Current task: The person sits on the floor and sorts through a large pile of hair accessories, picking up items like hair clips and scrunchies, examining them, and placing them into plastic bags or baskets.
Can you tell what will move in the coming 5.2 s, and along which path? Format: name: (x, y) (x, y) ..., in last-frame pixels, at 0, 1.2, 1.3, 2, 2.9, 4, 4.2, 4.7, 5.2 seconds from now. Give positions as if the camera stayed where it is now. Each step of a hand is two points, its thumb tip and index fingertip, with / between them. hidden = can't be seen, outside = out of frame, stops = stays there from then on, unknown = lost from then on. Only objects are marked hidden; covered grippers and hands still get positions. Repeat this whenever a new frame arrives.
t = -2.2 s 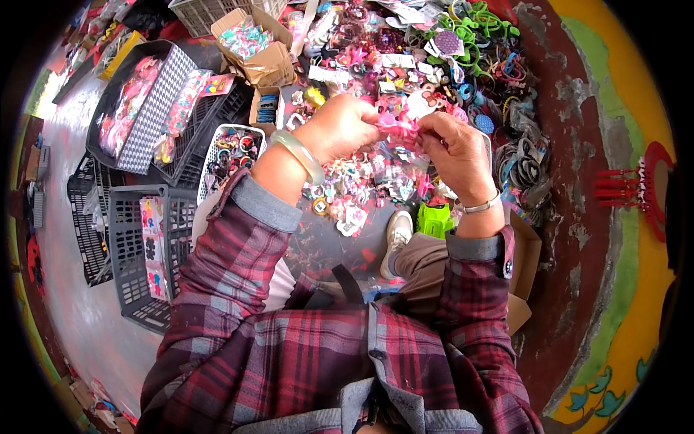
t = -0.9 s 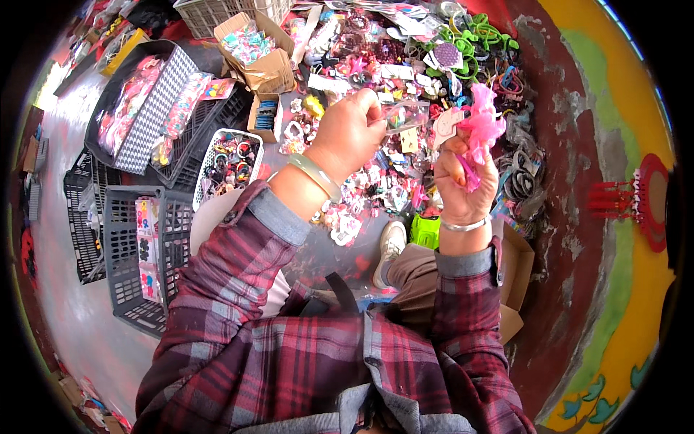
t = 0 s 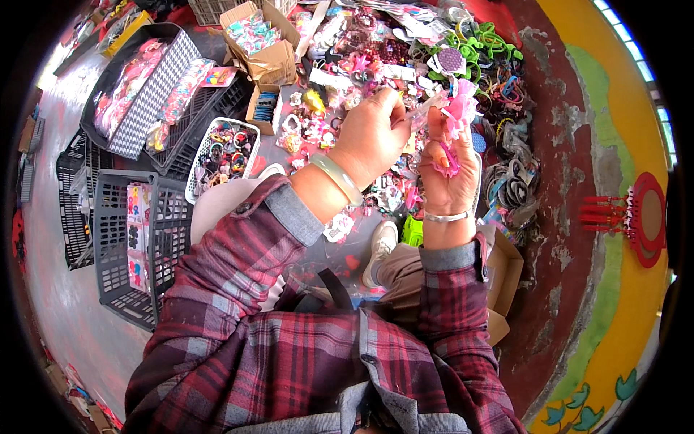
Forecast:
pink ribbon hair bows on a card: (458, 109) (424, 112) (423, 112) (419, 116) (399, 108) (409, 110) (410, 111) (416, 122) (409, 125)
small clear plastic bag: (419, 113) (420, 127) (420, 127) (420, 131) (400, 120) (409, 131) (410, 132) (413, 137) (405, 138)
left hand: (410, 119)/(399, 118) (407, 131)/(407, 120) (406, 130)/(407, 121) (418, 128)/(425, 118) (394, 106)/(398, 99) (404, 117)/(402, 118) (399, 115)/(392, 116) (414, 133)/(410, 104) (401, 126)/(395, 118)
right hand: (462, 127)/(456, 105) (434, 124)/(437, 123) (433, 125)/(437, 124) (431, 129)/(432, 126) (415, 134)/(421, 125) (427, 135)/(427, 136) (426, 135)/(422, 139) (426, 135)/(421, 138) (419, 139)/(415, 139)

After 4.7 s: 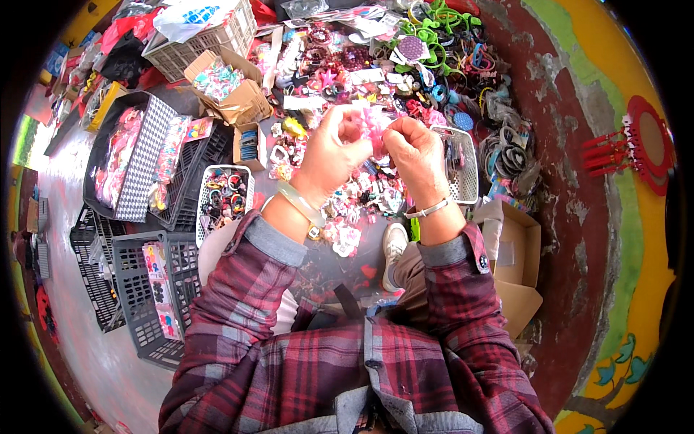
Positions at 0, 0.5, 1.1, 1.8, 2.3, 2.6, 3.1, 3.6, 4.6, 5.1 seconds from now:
pink ribbon hair bows on a card: (373, 126) (368, 130) (363, 139) (363, 136) (351, 145) (355, 173) (386, 157) (393, 156) (382, 138) (378, 134)
small clear plastic bag: (374, 141) (368, 145) (364, 148) (365, 147) (356, 147) (357, 167) (386, 157) (400, 160) (388, 141) (385, 139)
small dark pink hair clip: hidden hidden hidden hidden hidden hidden hidden (439, 157) (450, 163) (456, 166)
left hand: (372, 138)/(362, 110) (360, 134)/(354, 128) (355, 133)/(351, 138) (360, 136)/(345, 142) (345, 125)/(340, 135) (354, 130)/(356, 149) (334, 102)/(345, 124) (365, 141)/(386, 141) (369, 154)/(383, 138) (362, 157)/(376, 137)
right hand: (387, 135)/(384, 139) (380, 141)/(378, 142) (379, 143)/(377, 144) (376, 147)/(372, 149) (387, 141)/(389, 150) (370, 151)/(372, 147) (401, 140)/(406, 148) (428, 113)/(420, 122) (429, 132)/(422, 126) (435, 127)/(424, 127)

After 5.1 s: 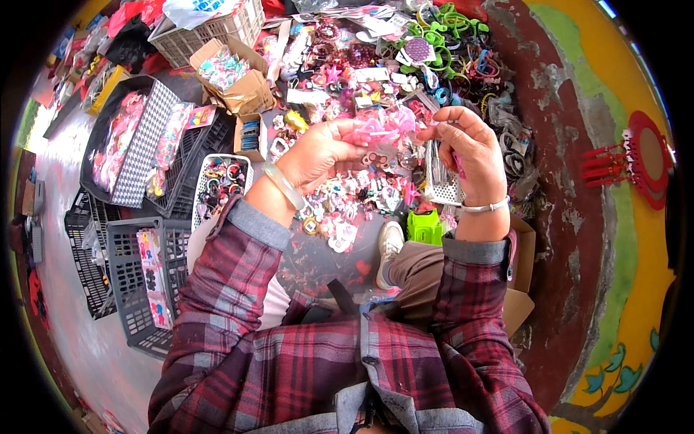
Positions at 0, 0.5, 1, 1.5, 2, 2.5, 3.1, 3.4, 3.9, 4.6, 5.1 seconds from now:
pink ribbon hair bows on a card: (384, 129) (386, 149) (396, 152) (394, 156) (395, 148) (397, 150) (392, 150) (394, 145) (396, 152) (393, 145) (390, 151)
small clear plastic bag: (390, 135) (391, 152) (399, 154) (395, 161) (396, 155) (397, 157) (395, 154) (397, 149) (398, 154) (397, 149) (393, 156)
small dark pink hair clip: (459, 165) hidden hidden hidden hidden hidden hidden (462, 176) (456, 182) hidden hidden
left hand: (366, 150)/(381, 132) (376, 159)/(392, 135) (381, 167)/(395, 153) (380, 163)/(393, 149) (378, 162)/(392, 142) (376, 158)/(389, 144) (374, 162)/(390, 141) (375, 158)/(392, 136) (380, 166)/(394, 144) (376, 159)/(393, 136) (378, 166)/(395, 140)
right hand: (440, 126)/(430, 125) (417, 144)/(415, 146) (431, 149)/(425, 139) (426, 171)/(414, 146) (427, 160)/(423, 139) (429, 165)/(424, 143) (429, 155)/(419, 135) (434, 142)/(433, 119) (422, 145)/(423, 124) (433, 153)/(429, 132) (422, 160)/(424, 142)

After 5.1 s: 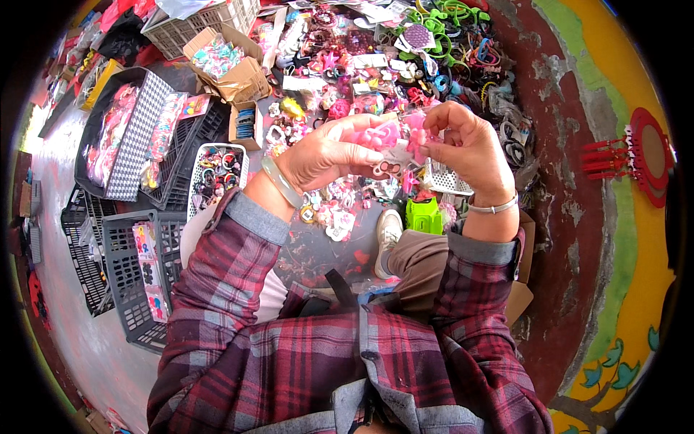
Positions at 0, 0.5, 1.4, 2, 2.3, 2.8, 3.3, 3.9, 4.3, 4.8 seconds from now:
pink ribbon hair bows on a card: (390, 138) (392, 145) (394, 147) (395, 146) (394, 144) (418, 125) (403, 98) (377, 117) (360, 96) (369, 112)
small clear plastic bag: (394, 142) (391, 153) (392, 154) (394, 153) (395, 150) (412, 130) (399, 107) (381, 123) (362, 103) (369, 116)
left hand: (378, 153)/(396, 126) (372, 139)/(391, 128) (366, 147)/(384, 127) (380, 154)/(388, 116) (382, 152)/(391, 108) (376, 142)/(384, 110) (374, 130)/(383, 106) (371, 118)/(377, 107) (341, 94)/(349, 79) (345, 87)/(366, 86)
right hand: (424, 147)/(426, 128) (428, 153)/(422, 141) (425, 158)/(418, 137) (416, 145)/(411, 141) (412, 138)/(406, 131) (442, 122)/(441, 123) (428, 122)/(420, 105) (402, 129)/(404, 123) (389, 130)/(385, 131) (399, 126)/(395, 106)

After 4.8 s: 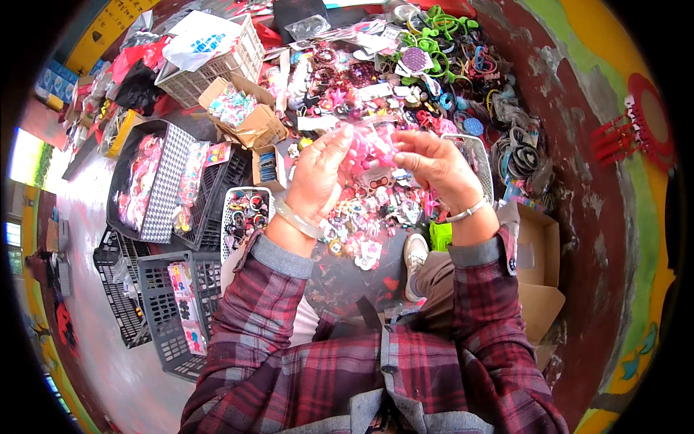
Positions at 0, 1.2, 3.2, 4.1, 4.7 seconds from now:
pink ribbon hair bows on a card: (369, 150) (374, 162) (382, 162) (399, 143) (399, 144)
small clear plastic bag: (370, 153) (374, 162) (380, 160) (395, 142) (396, 142)
left hand: (344, 131)/(363, 126) (370, 140)/(379, 126) (362, 141)/(373, 148) (373, 155)/(385, 159) (369, 164)/(379, 159)
right hand: (396, 158)/(393, 139) (392, 154)/(390, 154) (409, 137)/(402, 145) (431, 125)/(425, 123) (428, 121)/(423, 124)

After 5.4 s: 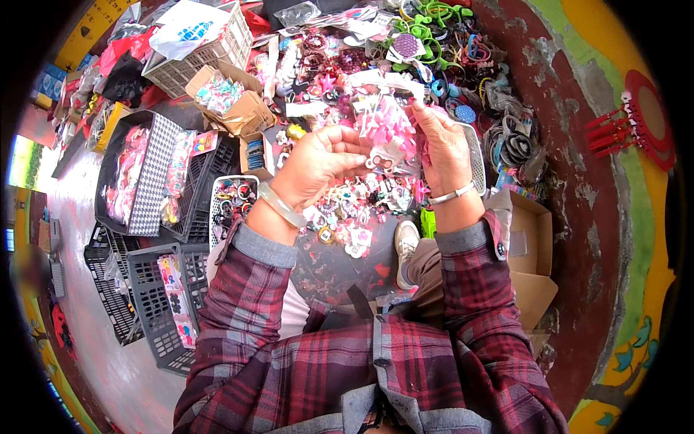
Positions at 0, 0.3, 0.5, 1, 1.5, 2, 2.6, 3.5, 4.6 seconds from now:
pink ribbon hair bows on a card: (387, 129) (386, 129) (378, 125) (357, 147) (358, 155) (360, 156) (362, 157) (360, 158) (367, 165)
small clear plastic bag: (386, 126) (385, 126) (378, 123) (357, 143) (359, 150) (360, 154) (361, 157) (361, 162) (369, 170)
small dark pink hair clip: (426, 155) (425, 155) (423, 156) hidden hidden hidden (443, 139) (423, 169) (424, 167)
left hand: (361, 155)/(367, 141) (363, 153)/(367, 145) (348, 138)/(356, 133) (336, 117)/(352, 116) (349, 130)/(358, 120) (365, 149)/(376, 132) (346, 130)/(362, 123) (342, 125)/(362, 117) (331, 123)/(347, 126)
right hand: (420, 107)/(408, 107) (415, 106)/(405, 107) (411, 110)/(402, 112) (386, 129)/(379, 126) (385, 129)/(384, 118) (377, 146)/(379, 146) (445, 104)/(445, 103) (393, 134)/(385, 125) (408, 134)/(395, 135)

